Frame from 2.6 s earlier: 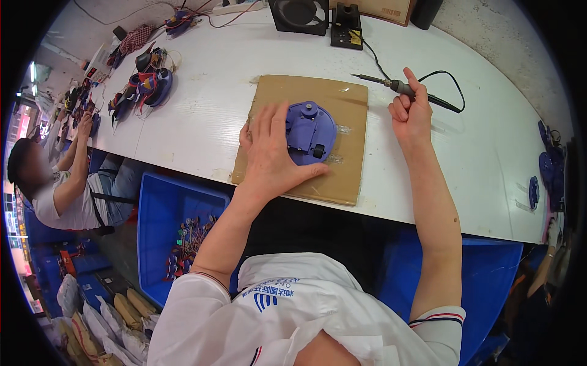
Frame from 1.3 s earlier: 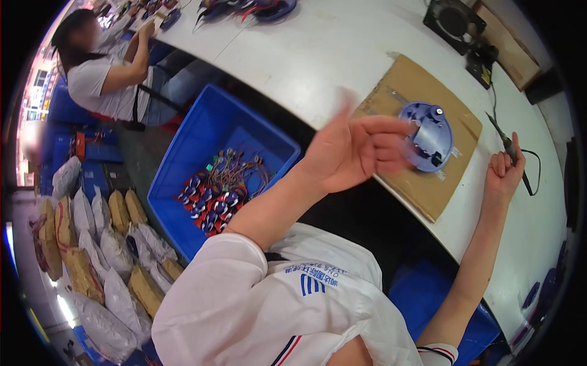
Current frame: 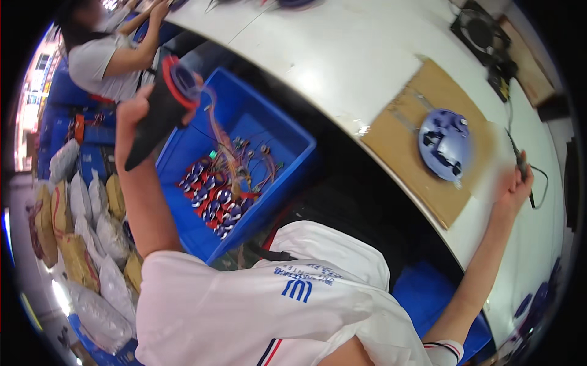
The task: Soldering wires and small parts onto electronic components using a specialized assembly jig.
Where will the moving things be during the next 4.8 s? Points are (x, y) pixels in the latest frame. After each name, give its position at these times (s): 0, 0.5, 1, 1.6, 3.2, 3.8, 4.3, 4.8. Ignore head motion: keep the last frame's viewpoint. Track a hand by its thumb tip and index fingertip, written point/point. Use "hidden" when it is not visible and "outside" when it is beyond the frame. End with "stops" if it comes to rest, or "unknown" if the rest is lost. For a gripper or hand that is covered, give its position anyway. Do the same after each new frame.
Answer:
soldering iron: (521, 163) (517, 161) (520, 164) (506, 161) (500, 166) stops
red and purple toy shell with wires: (172, 93) (348, 42) (318, 12) stops
left hand: (144, 100)/(196, 75) (332, 40)/(374, 16) (371, 140)/(389, 140) (385, 157)/(399, 157) (449, 141)/(448, 144) (450, 140)/(448, 144) (449, 140)/(447, 144) (437, 102)/(438, 102)
right hand: (526, 167)/(522, 151) (524, 165)/(520, 151) (527, 166)/(522, 151) (518, 161)/(508, 147) (512, 163)/(501, 157) unknown

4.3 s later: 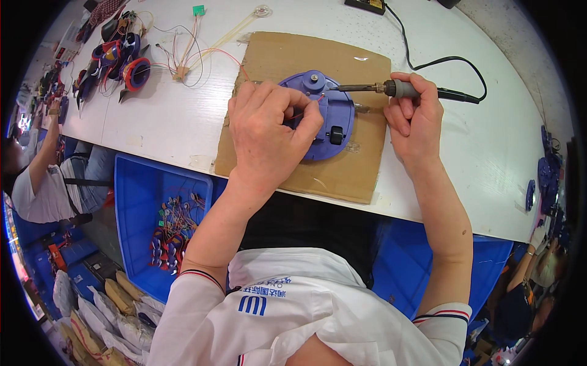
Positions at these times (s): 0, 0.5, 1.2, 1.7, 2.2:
soldering iron: (404, 89) (405, 88) (357, 66) (380, 80) (400, 97)
left hand: (307, 107)/(303, 115) (266, 80)/(264, 80) (182, 47)/(180, 37) (152, 29)/(166, 3) (276, 154)/(276, 148)
right hand: (414, 79)/(396, 79) (419, 78)/(399, 74) (360, 56)/(353, 63) (384, 72)/(379, 76) (406, 81)/(386, 81)

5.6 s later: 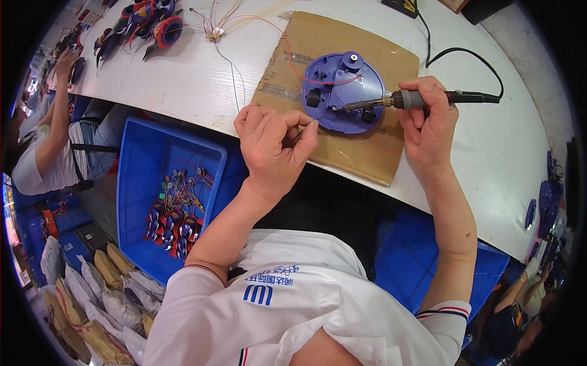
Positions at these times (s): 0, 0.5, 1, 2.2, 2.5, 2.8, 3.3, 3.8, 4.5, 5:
soldering iron: (411, 99) (411, 98) (418, 94) (445, 81) (448, 82) (450, 86) (448, 86) (434, 88) (419, 81) (469, 80)
purple wheeled toy base: (344, 93) (344, 93) (344, 93) (325, 59) (270, 47) (264, 47) (270, 45) (187, 12) (169, 10) (169, 10)
red and purple toy shell with wires: (166, 32) (166, 32) (166, 32) (166, 32) (166, 32) (167, 32) (247, 29) (171, 11) (157, 5) (157, 5)
right hand: (425, 85)/(405, 86) (425, 84)/(404, 85) (433, 80)/(411, 79) (461, 78)/(446, 71) (461, 77)/(446, 69) (459, 79)/(445, 70) (457, 80)/(445, 73) (445, 81)/(433, 78) (424, 74)/(419, 79) (479, 77)/(471, 70)

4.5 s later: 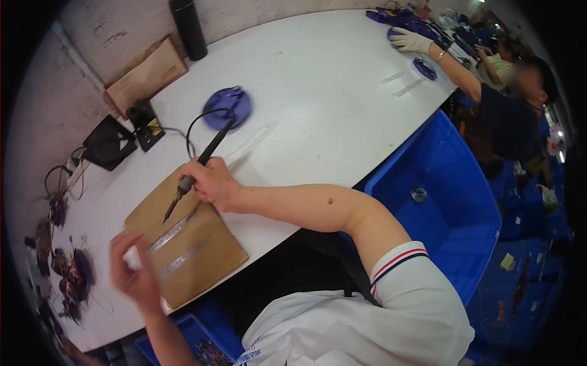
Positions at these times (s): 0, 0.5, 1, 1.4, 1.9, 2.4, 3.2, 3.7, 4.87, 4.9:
soldering iron: (189, 180) (204, 129) (217, 132) (215, 140) (187, 142) (193, 158) (219, 107) (212, 119) (196, 143) (197, 143)
purple wheeled toy base: (227, 108) (227, 108) (193, 118) (128, 138) (170, 259) (170, 250) stops
red and purple toy shell with wires: hidden hidden hidden hidden hidden hidden (255, 358) (252, 352) (91, 303) (95, 301)
left hand: (141, 245)/(137, 239) (127, 146)/(127, 142) (200, 126)/(182, 107) (150, 139)/(123, 133) (179, 276)/(139, 253) (189, 269)/(153, 230) (248, 355)/(238, 358) (257, 348)/(247, 346) (100, 295)/(77, 272) (102, 298)/(83, 275)
right hand: (186, 172)/(187, 179) (206, 115)/(195, 124) (213, 120)/(209, 132) (208, 128)/(206, 138) (184, 129)/(175, 142) (190, 143)/(181, 154) (219, 104)/(209, 111) (210, 112)/(200, 120) (196, 132)/(187, 139) (196, 132)/(187, 139)

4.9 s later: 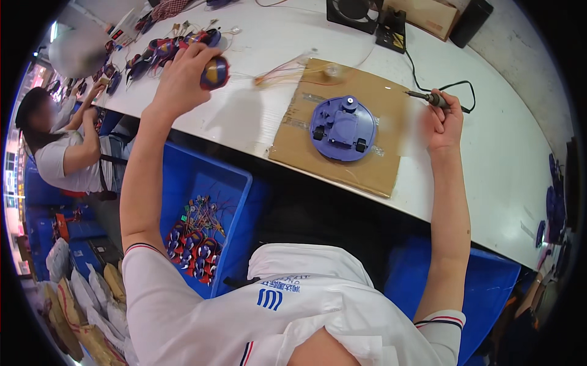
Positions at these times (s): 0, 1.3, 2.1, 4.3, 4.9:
soldering iron: (437, 101) (415, 110) hidden (420, 113) (425, 111)
left hand: (210, 81)/(223, 46) (339, 92)/(347, 89) (347, 125)/(348, 127) (352, 124)/(348, 126) (354, 41)/(341, 30)
right hand: (444, 95)/(436, 90) (426, 101)/(412, 99) unknown

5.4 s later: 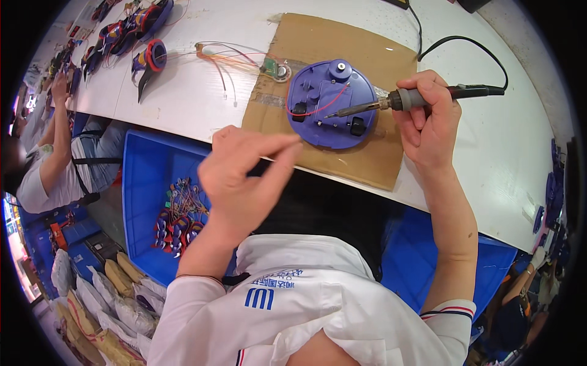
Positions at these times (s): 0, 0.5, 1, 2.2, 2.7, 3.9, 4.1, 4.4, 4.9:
soldering iron: (410, 99) (404, 103) (402, 103) (418, 97) (445, 79) (442, 81) (443, 81) (440, 84) (423, 78)
purple wheeled toy base: (332, 104) (332, 104) (332, 104) (332, 104) (332, 104) (251, 61) (228, 63) (146, 62) (161, 6)
red and purple toy shell with wires: (151, 58) (151, 58) (151, 58) (151, 58) (151, 58) (228, 43) (208, 54) (131, 61) (139, 11)
left hand: (287, 147)/(290, 136) (300, 139)/(302, 150) (301, 138)/(302, 146) (307, 140)/(308, 146) (336, 121)/(328, 80) (259, 54)/(216, 23) (250, 71)/(205, 39) (166, 61)/(126, 56) (155, 40)/(140, 31)
right hand: (425, 82)/(403, 85) (419, 86)/(399, 89) (417, 84)/(397, 88) (435, 82)/(412, 81) (460, 72)/(440, 63) (454, 73)/(439, 66) (455, 73)/(440, 68) (453, 74)/(437, 70) (421, 75)/(421, 65)

